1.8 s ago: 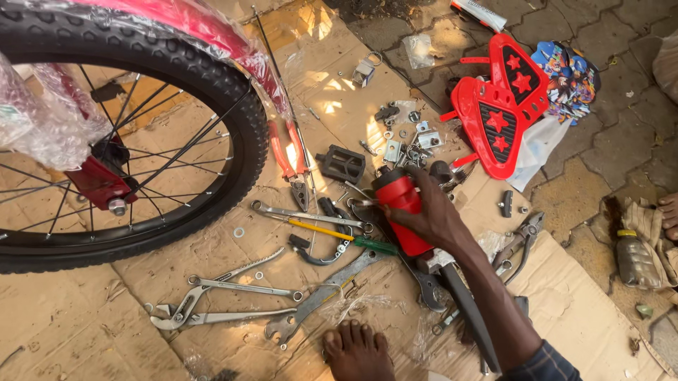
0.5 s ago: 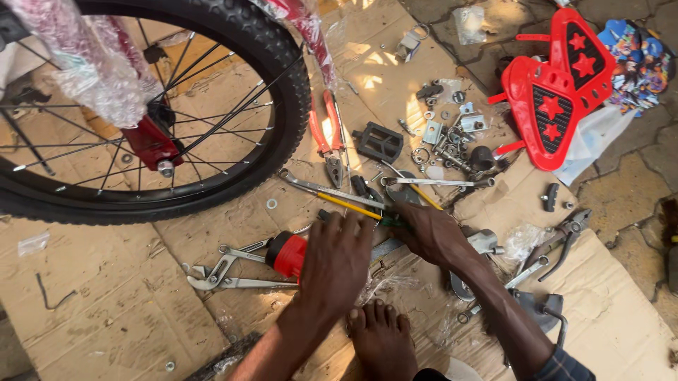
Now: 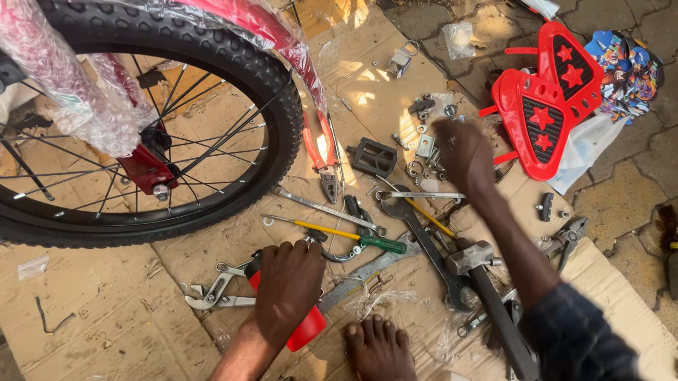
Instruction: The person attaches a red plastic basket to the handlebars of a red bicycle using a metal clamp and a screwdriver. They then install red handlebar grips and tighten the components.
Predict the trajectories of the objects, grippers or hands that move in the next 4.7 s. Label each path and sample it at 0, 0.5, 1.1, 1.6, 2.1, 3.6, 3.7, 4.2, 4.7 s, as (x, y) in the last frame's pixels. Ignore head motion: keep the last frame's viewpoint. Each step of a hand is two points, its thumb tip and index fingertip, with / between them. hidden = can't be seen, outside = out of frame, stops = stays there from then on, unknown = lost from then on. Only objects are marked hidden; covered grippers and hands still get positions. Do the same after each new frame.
red water bottle with black cap: (290, 310) (280, 332) stops
black plastic bottle holder clamp: hidden hidden (310, 223) (293, 207) (290, 216) (292, 209) (287, 220) (236, 222) hidden
left hand: (316, 271)/(316, 264) (315, 271)/(318, 258) (303, 195)/(313, 170) (304, 216)/(285, 184) (301, 219)/(289, 192) (300, 213)/(305, 202) (295, 208)/(301, 201) (214, 198)/(242, 184) unknown
right hand: (443, 140)/(438, 133) (494, 105)/(499, 88) (357, 250)/(327, 238) (317, 194)/(315, 193) (316, 196)/(302, 191) (310, 202)/(310, 201) (307, 201)/(310, 201) (319, 230)/(317, 229) unknown

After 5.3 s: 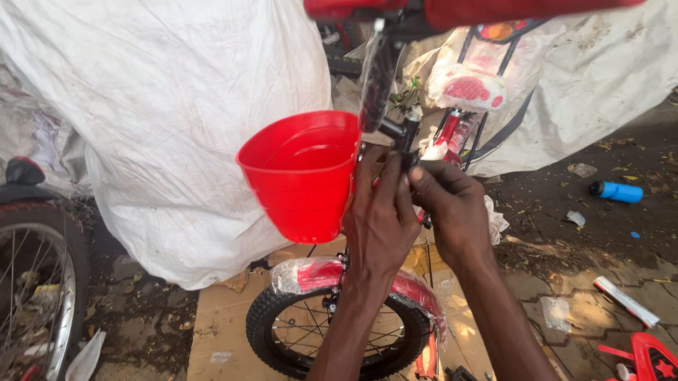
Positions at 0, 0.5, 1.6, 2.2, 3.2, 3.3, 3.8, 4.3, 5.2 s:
black plastic bottle holder clamp: (406, 165) (401, 177) (403, 167) (401, 168) (405, 170) (405, 169) (415, 181) (418, 181) (414, 173)
left hand: (400, 179)/(389, 150) (394, 189)/(384, 151) (404, 187)/(388, 153) (398, 182)/(388, 154) (395, 170)/(387, 145) (394, 168)/(384, 147) (398, 156)/(399, 156) (399, 155)/(406, 161) (393, 143)/(405, 168)
right hand: (414, 173)/(408, 173) (405, 176)/(408, 172) (416, 169)/(414, 159) (413, 163)/(402, 162) (424, 150)/(399, 154) (423, 150)/(399, 152) (429, 192)/(412, 158) (406, 193)/(403, 165) (418, 178)/(396, 182)

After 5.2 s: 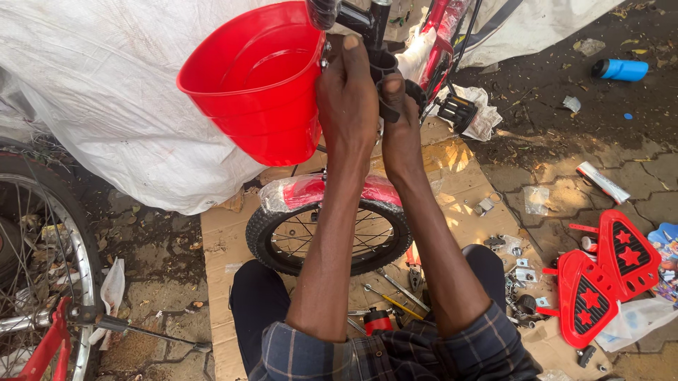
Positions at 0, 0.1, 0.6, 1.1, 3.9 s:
black plastic bottle holder clamp: (386, 80) (389, 83) (379, 87) (399, 88) (312, 75)
red bicycle's front end with handlebar, basket and wheel: (321, 190) (321, 190) (321, 190) (321, 190) (307, 186)
left hand: (356, 44)/(376, 75) (351, 45)/(374, 74) (422, 109)/(354, 55) (429, 113)/(349, 52) (228, 23)/(239, 24)
right hand: (393, 86)/(371, 92) (393, 91)/(372, 88) (410, 82)/(374, 90) (398, 111)/(399, 86) (396, 230)/(392, 222)

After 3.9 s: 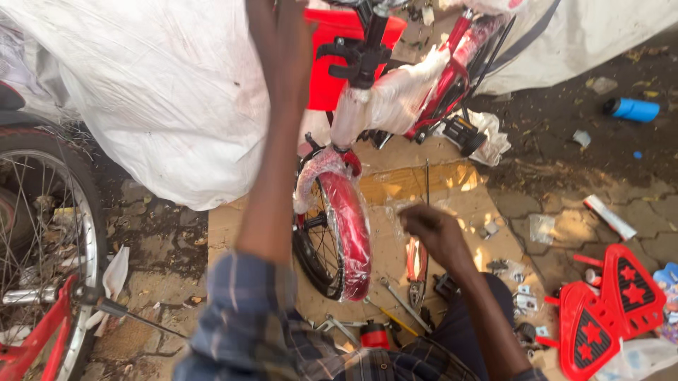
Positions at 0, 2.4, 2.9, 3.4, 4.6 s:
black plastic bottle holder clamp: (351, 60) hidden (339, 59) (335, 66) (334, 74)
red bicycle's front end with handlebar, basket and wheel: (334, 164) (326, 144) stops
right hand: (407, 222)/(403, 215) (392, 281)/(387, 279) (378, 285)/(377, 284) (385, 37)/(381, 35) (370, 48)/(363, 56)

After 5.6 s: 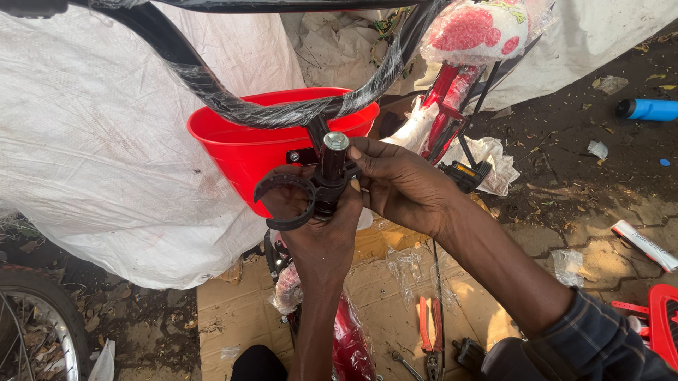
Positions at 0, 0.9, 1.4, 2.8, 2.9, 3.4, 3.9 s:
black plastic bottle holder clamp: (303, 197) (299, 197) (301, 197) (301, 193) (303, 191) (302, 190) (302, 178)
left hand: (353, 188)/(301, 166) (349, 191)/(306, 172) (352, 188)/(306, 169) (351, 185)/(316, 172) (352, 183)/(314, 170) (352, 179)/(311, 169) (352, 172)/(300, 154)
right hand: (354, 153)/(334, 145) (353, 152)/(342, 147) (349, 149)/(340, 149) (380, 130)/(362, 147) (389, 127)/(363, 143) (389, 114)/(364, 136) (392, 102)/(370, 133)

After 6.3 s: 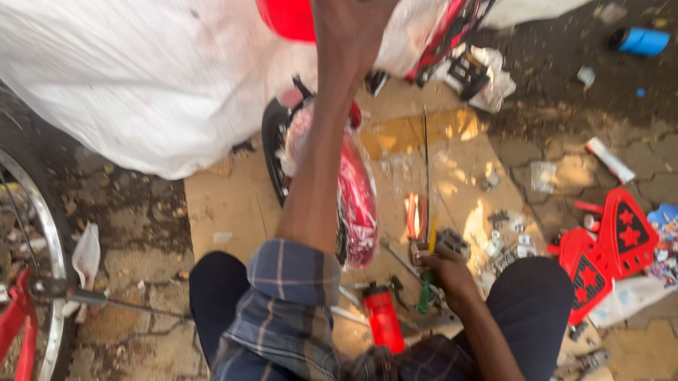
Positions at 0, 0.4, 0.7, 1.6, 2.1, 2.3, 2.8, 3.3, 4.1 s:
yellow screwdriver with green handle: (430, 254) (508, 143) hidden hidden hidden outside outside hidden hidden
left hand: outside/(361, 2) outside outside outside outside outside outside outside outside
right hand: (426, 254)/(419, 249) (478, 192)/(489, 159) (512, 144)/(529, 92) (541, 101)/(541, 76) (541, 111)/(555, 75) (563, 69)/(535, 80) (584, 61)/(552, 65) (606, 60)/(561, 64) (563, 100)/(567, 69)

